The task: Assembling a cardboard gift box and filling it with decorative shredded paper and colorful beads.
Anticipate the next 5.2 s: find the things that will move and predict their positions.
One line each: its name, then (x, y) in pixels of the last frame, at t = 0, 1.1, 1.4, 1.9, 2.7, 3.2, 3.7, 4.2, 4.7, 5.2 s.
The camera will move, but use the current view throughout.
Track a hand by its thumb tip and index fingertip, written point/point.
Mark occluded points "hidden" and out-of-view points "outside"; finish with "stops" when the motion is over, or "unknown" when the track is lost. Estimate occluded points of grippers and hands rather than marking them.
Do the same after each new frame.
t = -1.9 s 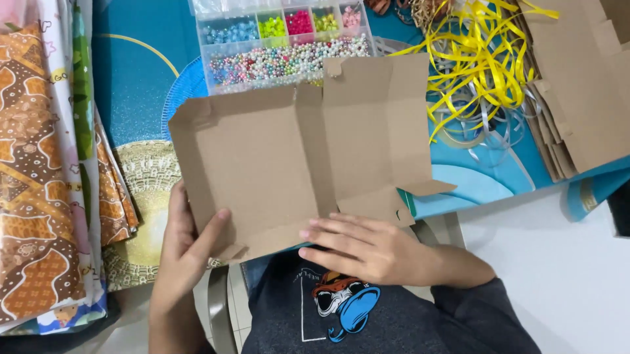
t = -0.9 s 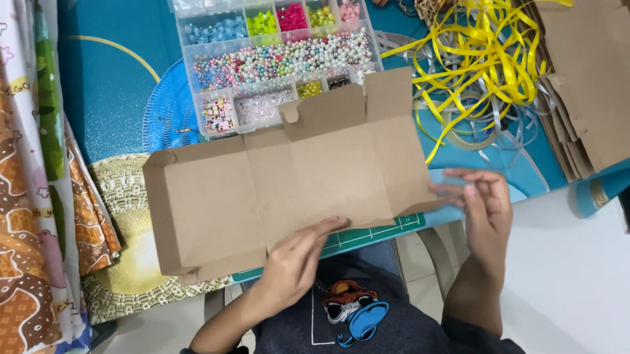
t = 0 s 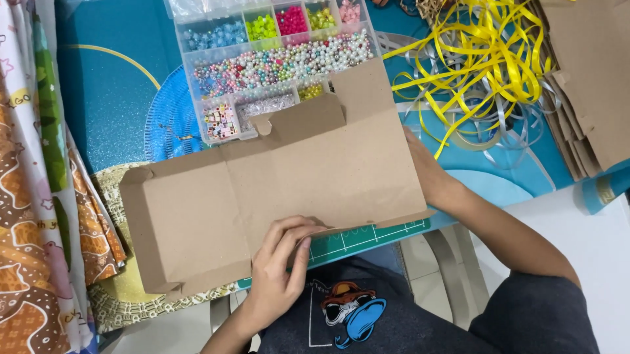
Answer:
brown cardboard gift box blank: (281, 187) (279, 190) (276, 188) (277, 189) (274, 188) (271, 190) (276, 188) (278, 186) (295, 181) (295, 180)
left hand: (304, 238)/(321, 228) (292, 222)/(327, 190) (353, 240)/(347, 198) (365, 264)/(363, 205) (377, 251)/(382, 216) (378, 250)/(381, 214) (378, 252)/(374, 210) (311, 252)/(311, 228) (322, 225)/(310, 204) (300, 237)/(304, 221)
right hand: (381, 173)/(381, 132) (388, 192)/(398, 178) (384, 187)/(396, 175) (381, 184)/(394, 175) (392, 281)/(416, 259) (380, 237)/(402, 175) (366, 248)/(360, 204) (368, 240)/(365, 204) (377, 220)/(378, 200) (347, 220)/(352, 206)

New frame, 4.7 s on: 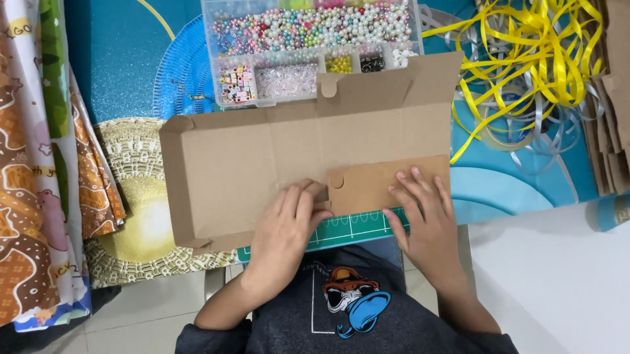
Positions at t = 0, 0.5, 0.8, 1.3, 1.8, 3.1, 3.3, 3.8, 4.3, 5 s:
brown cardboard gift box blank: (307, 159) (307, 158) (306, 161) (311, 162) (318, 161) (320, 163) (320, 163) (319, 161) (333, 163) (335, 162)
left hand: (330, 208)/(320, 185) (305, 218)/(311, 202) (306, 227)/(318, 205) (308, 227)/(326, 207) (266, 225)/(294, 193) (293, 196)/(308, 190) (305, 202)/(306, 196) (323, 247)/(349, 231) (324, 206)/(314, 204) (279, 228)/(282, 226)
right hand: (386, 210)/(390, 190) (355, 206)/(363, 192) (343, 231)/(330, 212) (379, 224)/(381, 186) (353, 215)/(366, 162) (353, 214)/(365, 162) (353, 214)/(365, 163) (352, 213)/(363, 161) (376, 204)/(379, 168) (344, 215)/(382, 149)

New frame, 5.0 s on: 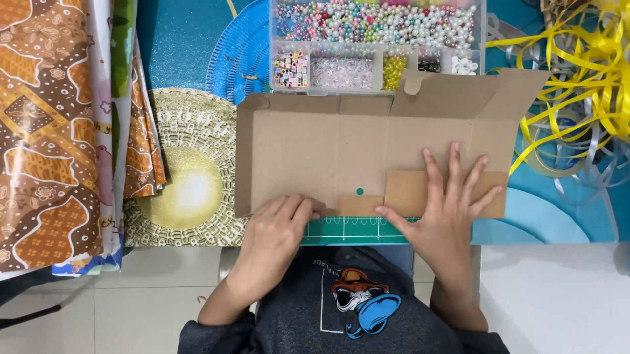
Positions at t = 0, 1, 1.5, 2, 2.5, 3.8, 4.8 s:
brown cardboard gift box blank: (377, 157) (377, 151) (378, 151) (387, 150) (388, 154) (391, 157) (390, 161)
left hand: (313, 214)/(316, 213) (331, 234)/(327, 206) (262, 200)/(221, 181) (260, 198)/(251, 170) (272, 150)/(262, 129) (238, 159)/(271, 127) (331, 219)/(293, 136)
right hand: (376, 212)/(426, 151) (346, 249)/(333, 208) (331, 259)/(323, 209) (333, 256)/(323, 213) (334, 254)/(323, 217) (338, 259)/(326, 224) (338, 267)/(332, 219)

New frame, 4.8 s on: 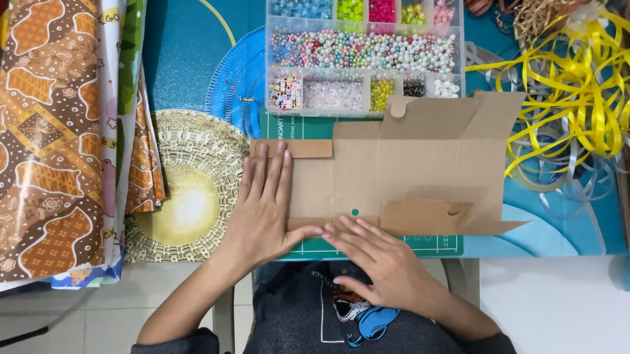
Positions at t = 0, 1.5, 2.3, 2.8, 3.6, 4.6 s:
left hand: (323, 234)/(288, 155) (351, 235)/(315, 155) (349, 235)/(316, 157) (259, 169)/(266, 147) (282, 197)/(284, 165) (366, 206)/(348, 158)
right hand: (331, 281)/(325, 234) (323, 215)/(346, 138) (326, 229)/(328, 163) (319, 243)/(312, 170) (319, 246)/(311, 176) (350, 265)/(345, 233)

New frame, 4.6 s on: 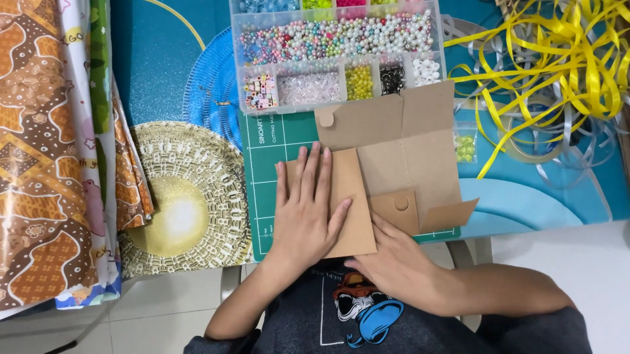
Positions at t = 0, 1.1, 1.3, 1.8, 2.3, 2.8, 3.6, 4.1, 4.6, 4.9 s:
brown cardboard gift box blank: (369, 177) (347, 181) (345, 180) (343, 189) (343, 193) (342, 189) (301, 195) stops
left hand: (352, 200)/(328, 153) (346, 214)/(324, 159) (353, 212)/(324, 157) (345, 206)/(316, 164) (336, 207)/(302, 183) (348, 221)/(307, 159) (364, 227)/(360, 186) (353, 214)/(346, 175) (357, 215)/(359, 170) (362, 213)/(363, 166)
right hand: (344, 260)/(336, 229) (356, 227)/(345, 185) (353, 188)/(341, 156) (343, 151)/(345, 148) (323, 186)/(331, 158) (313, 160)/(314, 137) (328, 168)/(308, 151) (357, 214)/(328, 168) (400, 114)/(398, 91) (401, 179)/(396, 162)

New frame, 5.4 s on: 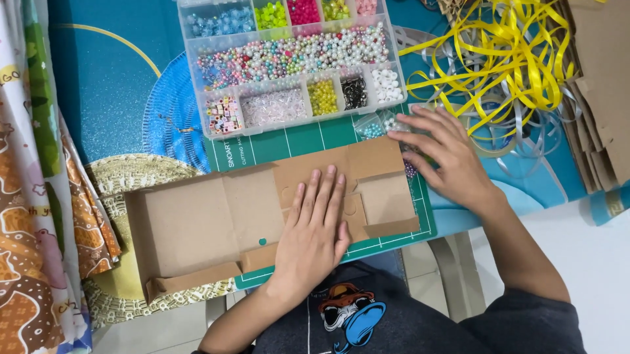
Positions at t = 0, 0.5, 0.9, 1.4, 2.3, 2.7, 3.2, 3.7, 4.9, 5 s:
brown cardboard gift box blank: (271, 218) (253, 237) (248, 235) (268, 211) (266, 213) (263, 212) (263, 211) (266, 213) (243, 211) (244, 208)
left hand: (345, 224)/(342, 177) (327, 242)/(323, 197) (335, 240)/(314, 193) (354, 220)/(340, 173) (351, 218)/(362, 181) (351, 221)/(363, 183) (354, 222)/(358, 180) (339, 241)/(305, 208) (332, 244)/(333, 231) (334, 239)/(339, 228)
right hand: (403, 154)/(389, 137) (376, 219)/(358, 193) (351, 210)/(336, 172) (375, 196)/(358, 161) (389, 255)/(368, 196) (390, 222)/(399, 197) (339, 269)/(359, 188) (410, 225)/(418, 186) (361, 246)/(364, 239) (367, 241)/(367, 237)

